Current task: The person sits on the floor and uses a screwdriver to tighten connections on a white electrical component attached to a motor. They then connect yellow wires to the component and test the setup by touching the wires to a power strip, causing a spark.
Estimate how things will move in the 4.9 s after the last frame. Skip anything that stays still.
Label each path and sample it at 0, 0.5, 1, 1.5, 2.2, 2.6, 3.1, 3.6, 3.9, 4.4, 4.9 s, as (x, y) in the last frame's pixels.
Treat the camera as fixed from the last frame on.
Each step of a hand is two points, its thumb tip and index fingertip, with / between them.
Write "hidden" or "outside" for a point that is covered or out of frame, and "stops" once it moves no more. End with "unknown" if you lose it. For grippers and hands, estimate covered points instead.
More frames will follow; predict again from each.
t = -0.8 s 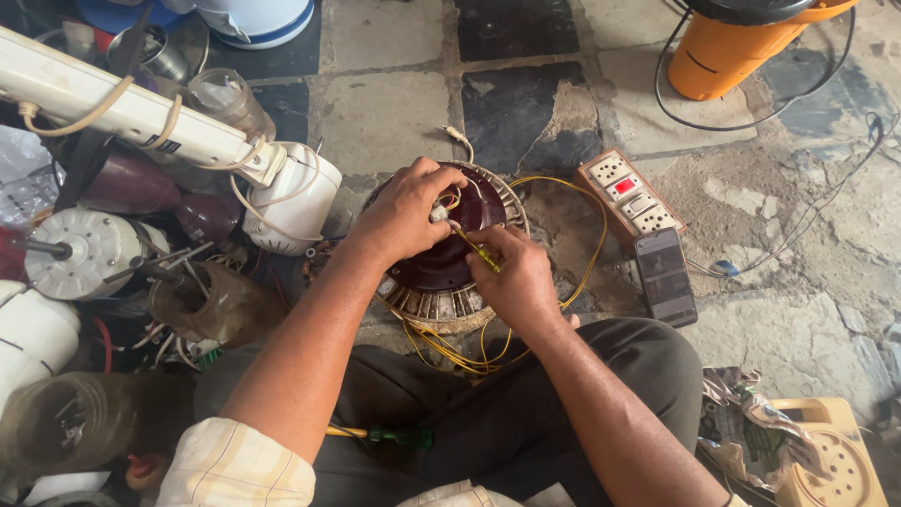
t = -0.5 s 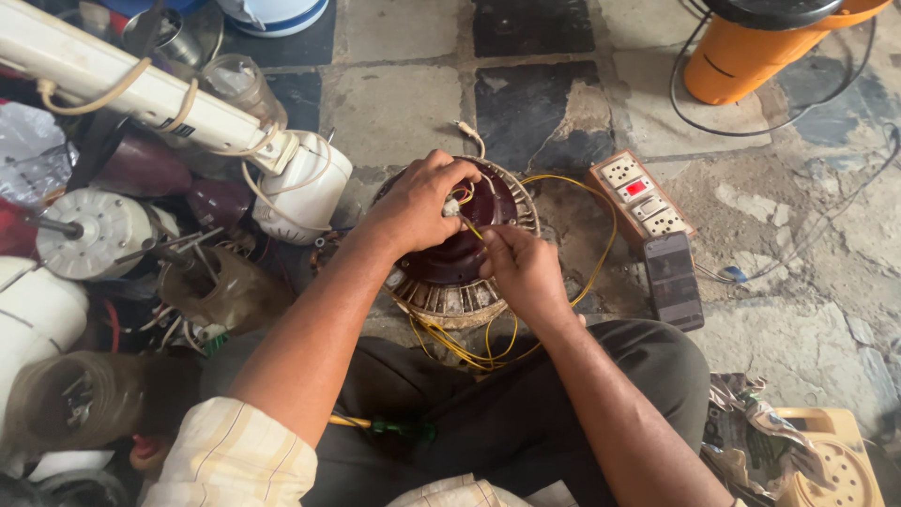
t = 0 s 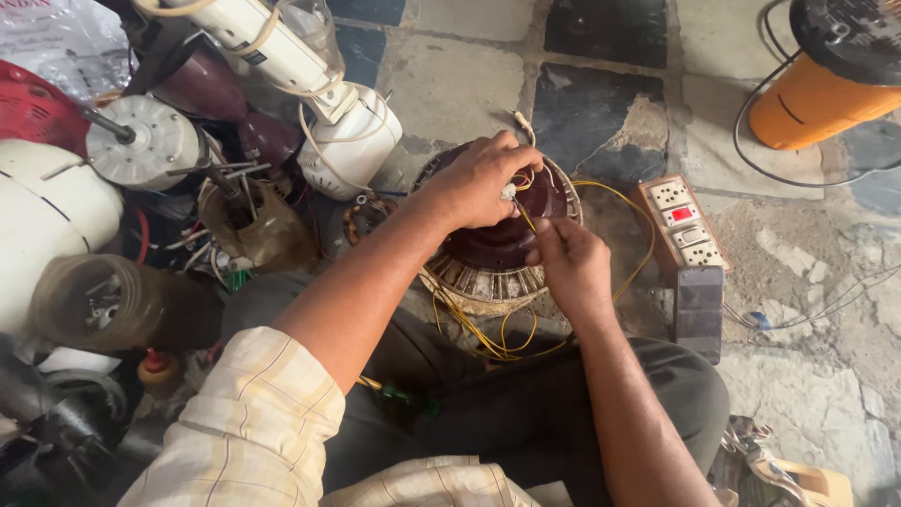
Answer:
small yellow screwdriver: (529, 221) (527, 221) (525, 220) (523, 218) (520, 226) (578, 206) (551, 214) (521, 217) (511, 219) (512, 218) (519, 212)
white capacitor with connector: (508, 189) (507, 190) (505, 192) (504, 192) (508, 192) (515, 157) stops
left hand: (512, 211)/(537, 167) (511, 212)/(537, 167) (511, 212)/(535, 168) (509, 210)/(533, 168) (511, 211)/(539, 171) (513, 214)/(519, 178) (528, 219)/(516, 220) (504, 230)/(492, 232) (494, 224)/(487, 222) (493, 222)/(485, 221) (502, 227)/(490, 212)
right hand: (537, 231)/(537, 226) (531, 231)/(534, 229) (528, 234)/(532, 231) (526, 232)/(531, 227) (529, 236)/(527, 233) (563, 220)/(563, 192) (544, 228)/(536, 204) (517, 225)/(515, 203) (511, 229)/(506, 206) (507, 227)/(507, 206) (514, 218)/(517, 202)

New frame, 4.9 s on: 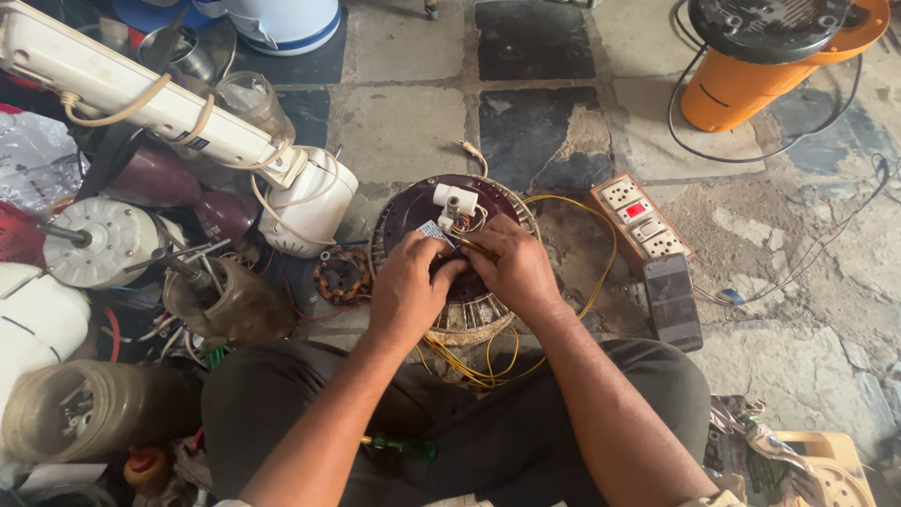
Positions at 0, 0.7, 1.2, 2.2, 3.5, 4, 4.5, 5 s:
small yellow screwdriver: (472, 245) (487, 237) (496, 223) (499, 228) (490, 240) (489, 244) (488, 241) (497, 240)
white capacitor with connector: (455, 200) (466, 206) (461, 205) (460, 203) (469, 187) stops
left hand: (459, 263)/(444, 251) (464, 216)/(465, 185) (462, 217)/(460, 185) (463, 214)/(459, 183) (471, 186)/(457, 171) stops
right hand: (469, 252)/(468, 236) (469, 249)/(472, 234) (474, 244)/(476, 235) (474, 240)/(477, 231) (490, 251)/(494, 234) (495, 251)/(495, 243) stops

